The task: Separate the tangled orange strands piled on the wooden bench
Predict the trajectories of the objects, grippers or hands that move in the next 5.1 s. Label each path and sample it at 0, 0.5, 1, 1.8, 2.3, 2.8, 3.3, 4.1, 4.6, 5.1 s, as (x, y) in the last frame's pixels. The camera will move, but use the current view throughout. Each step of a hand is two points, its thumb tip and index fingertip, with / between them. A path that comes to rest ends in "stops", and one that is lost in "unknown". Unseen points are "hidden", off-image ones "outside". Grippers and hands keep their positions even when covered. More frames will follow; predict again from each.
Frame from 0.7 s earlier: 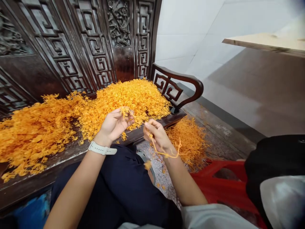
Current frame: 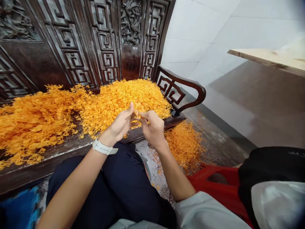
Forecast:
branched orange strand: (136, 114) (114, 108) (123, 113) (69, 79) (78, 77) (88, 109) (136, 115) (187, 121) hidden hidden
left hand: (138, 107)/(136, 115) (113, 100)/(112, 104) (121, 105)/(121, 112) (98, 105)/(97, 114) (105, 113)/(103, 121) (81, 106)/(81, 110) (67, 108)/(70, 111) (109, 130)/(112, 128) (87, 127)/(86, 127) (59, 134)/(62, 134)
right hand: (140, 117)/(138, 120) (146, 128)/(134, 131) (120, 124)/(125, 131) (130, 103)/(128, 98) (98, 112)/(101, 114) (98, 135)/(98, 124) unknown

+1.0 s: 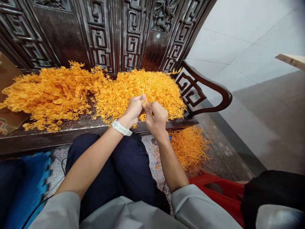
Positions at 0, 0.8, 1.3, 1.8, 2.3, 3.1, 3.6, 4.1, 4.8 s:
branched orange strand: (144, 102) (102, 54) (110, 54) (110, 91) (154, 107) (203, 125) hidden hidden hidden
left hand: (142, 93)/(142, 100) (123, 88)/(120, 96) (128, 98)/(124, 105) (103, 86)/(103, 90) (89, 86)/(91, 89) (125, 116)/(127, 115) (103, 109)/(102, 108) (77, 110)/(79, 110) (83, 108)/(82, 103)
right hand: (142, 112)/(144, 120) (152, 93)/(150, 88) (127, 94)/(124, 98) (121, 118)/(121, 107) unknown

